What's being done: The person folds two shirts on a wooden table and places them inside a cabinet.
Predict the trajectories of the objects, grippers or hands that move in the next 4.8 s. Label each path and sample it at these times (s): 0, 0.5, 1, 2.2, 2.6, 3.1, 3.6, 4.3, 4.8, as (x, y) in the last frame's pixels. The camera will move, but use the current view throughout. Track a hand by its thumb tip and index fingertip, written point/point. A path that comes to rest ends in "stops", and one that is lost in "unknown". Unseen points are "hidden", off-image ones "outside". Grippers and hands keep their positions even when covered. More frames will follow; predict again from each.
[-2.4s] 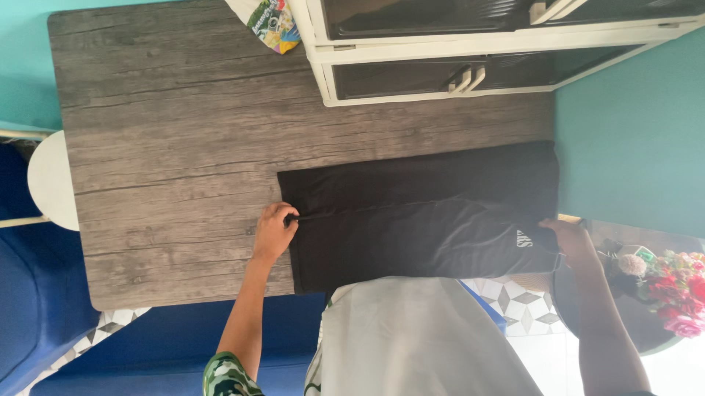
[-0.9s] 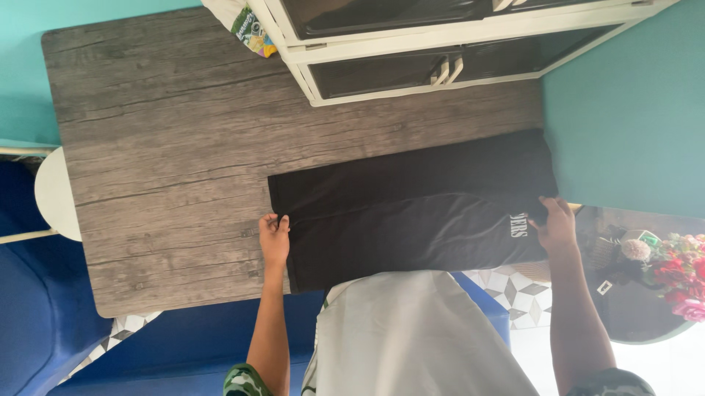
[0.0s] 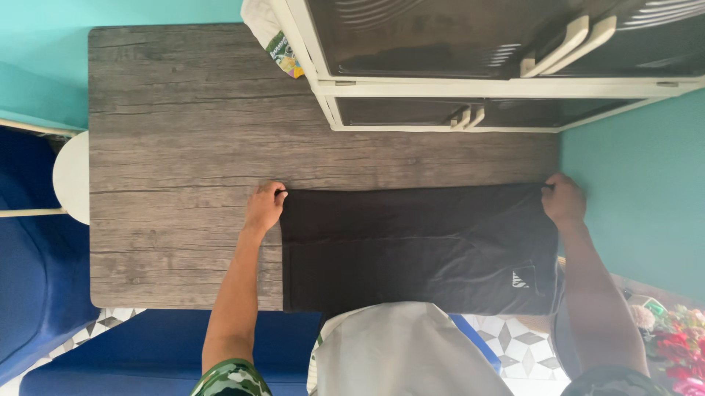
black printed T-shirt: (421, 247) (410, 235) stops
left hand: (285, 193)/(282, 188) (271, 158)/(268, 155) (373, 199)/(371, 171) (344, 192)/(334, 162) (298, 177)/(277, 154) (368, 190)/(365, 164) (276, 178)/(272, 161) (367, 184)/(366, 161) (368, 185)/(366, 159)
right hand: (543, 186)/(549, 179) (542, 162)/(553, 157) (374, 189)/(376, 164) (378, 189)/(383, 164) (377, 189)/(382, 165) (378, 190)/(385, 165) (376, 189)/(382, 165) (376, 190)/(382, 165) (435, 184)/(451, 161)

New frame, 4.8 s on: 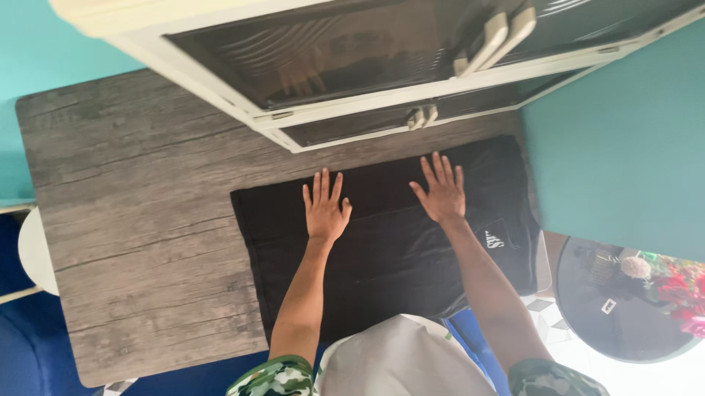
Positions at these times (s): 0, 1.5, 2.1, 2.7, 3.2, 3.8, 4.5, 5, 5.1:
black printed T-shirt: (388, 242) (388, 242) (388, 242) (388, 242) (388, 242) (395, 234) (403, 227) stops
left hand: (345, 199)/(338, 174) (441, 186)/(429, 158) (433, 187)/(417, 160) (298, 226)/(269, 208) (278, 222)/(252, 206) (329, 214)/(312, 186) (470, 234)/(472, 212) (486, 242)/(482, 215) (507, 240)/(512, 215)
right hand: (412, 183)/(424, 156) (476, 165)/(491, 133) (447, 183)/(446, 159) (448, 184)/(446, 161) (453, 191)/(465, 166) (502, 216)/(509, 207) (519, 216)/(521, 205) (519, 209)/(529, 205) (522, 206)/(526, 204)

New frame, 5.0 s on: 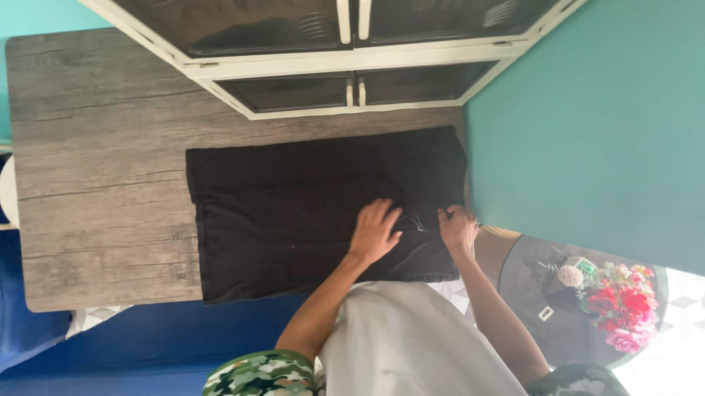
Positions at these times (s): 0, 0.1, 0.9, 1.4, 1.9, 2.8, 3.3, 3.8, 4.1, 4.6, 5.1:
left hand: (400, 234)/(398, 207) (420, 235)/(425, 211) (408, 168)/(408, 161) (372, 153)/(361, 147) (362, 153)/(345, 143) (373, 204)/(360, 191) (341, 221)/(337, 210) (260, 252)/(260, 242) (217, 277)/(212, 272) (220, 278)/(209, 283) (203, 284)/(195, 280)
right hand: (441, 211)/(452, 209) (444, 208)/(450, 208) (458, 159)/(450, 148) (450, 140)/(451, 135) (447, 137)/(452, 127) (411, 167)/(417, 147) (402, 184)/(407, 160) (366, 225)/(373, 204) (431, 266)/(457, 257) (422, 277)/(434, 269) (452, 297)/(463, 268)

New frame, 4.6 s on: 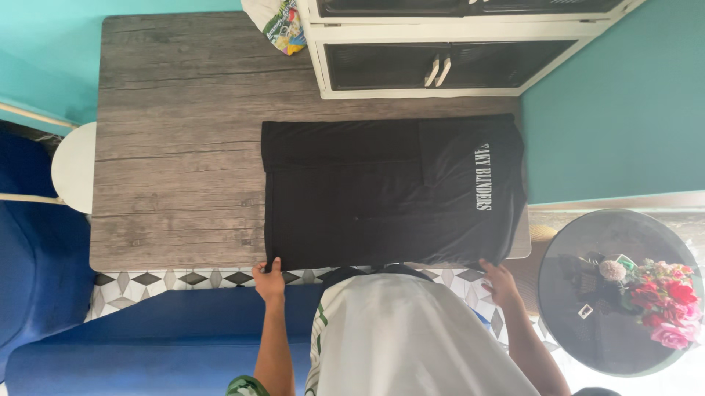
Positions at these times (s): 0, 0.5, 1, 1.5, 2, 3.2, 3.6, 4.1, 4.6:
black printed T-shirt: (392, 194) (394, 197) (395, 173) (391, 174) (389, 182) (386, 184) (391, 182) (390, 177) (391, 176)
left hand: (279, 257)/(266, 263) (266, 260)/(256, 257) (268, 194)/(262, 190) (284, 199)/(278, 193) (456, 200)/(454, 183) (485, 142)/(487, 138) (478, 169)/(482, 166) (435, 219)/(438, 217) (437, 161)/(435, 156)
right hand: (480, 260)/(486, 256) (510, 278)/(519, 251) (523, 171)/(526, 165) (471, 179)/(471, 188) (475, 173)/(481, 172) (510, 214)/(514, 205) (503, 222)/(502, 217) (509, 217)/(512, 208) (499, 207)/(503, 199)

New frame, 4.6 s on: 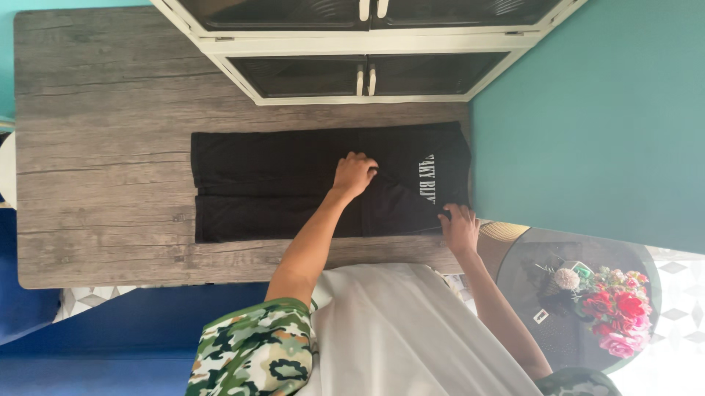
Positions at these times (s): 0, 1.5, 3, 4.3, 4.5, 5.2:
black printed T-shirt: (333, 183) (335, 186) (305, 197) (331, 192) (325, 192) (307, 197)
left hand: (374, 170)/(374, 163) (205, 236)/(186, 229) (182, 172)/(171, 155) (238, 162)/(225, 156) (228, 162)/(222, 163) (249, 149)/(245, 131)
right hand: (441, 217)/(446, 208) (325, 222)/(326, 211) (185, 249)/(198, 252) (219, 245)/(236, 240) (216, 250)/(223, 245) (236, 248)/(236, 243)

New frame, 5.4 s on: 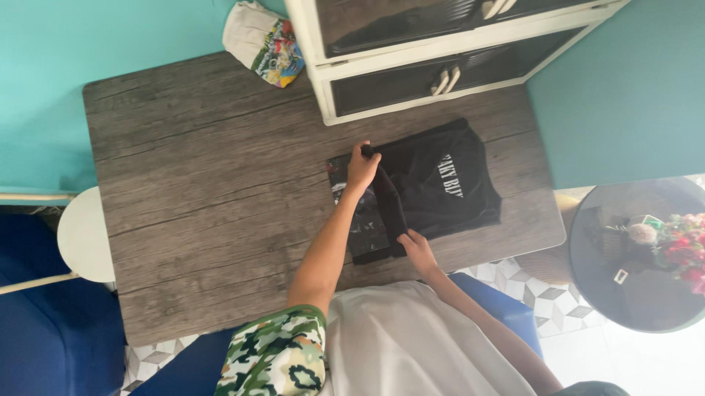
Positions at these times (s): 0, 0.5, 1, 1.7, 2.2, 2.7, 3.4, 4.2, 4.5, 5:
black printed T-shirt: (414, 189) (416, 183) (418, 189) (416, 186) (418, 185) (411, 193) (402, 190) (380, 198) (386, 198) (413, 177)
left hand: (377, 153)/(365, 140) (398, 187)/(394, 181) (390, 245)/(399, 249) (376, 259)/(370, 267) (425, 231)/(414, 216) (466, 215)/(442, 203) (479, 214)/(459, 203) (360, 255)/(352, 247) (363, 248)/(349, 238) (383, 191)/(367, 184)
right hand: (401, 237)/(398, 239) (408, 230)/(406, 219) (406, 232)/(399, 229) (456, 208)/(456, 200) (487, 192)/(497, 185) (471, 183)/(462, 180) (448, 131)/(453, 127) (357, 157)/(355, 149) (396, 170)/(398, 157) (435, 194)/(437, 192)

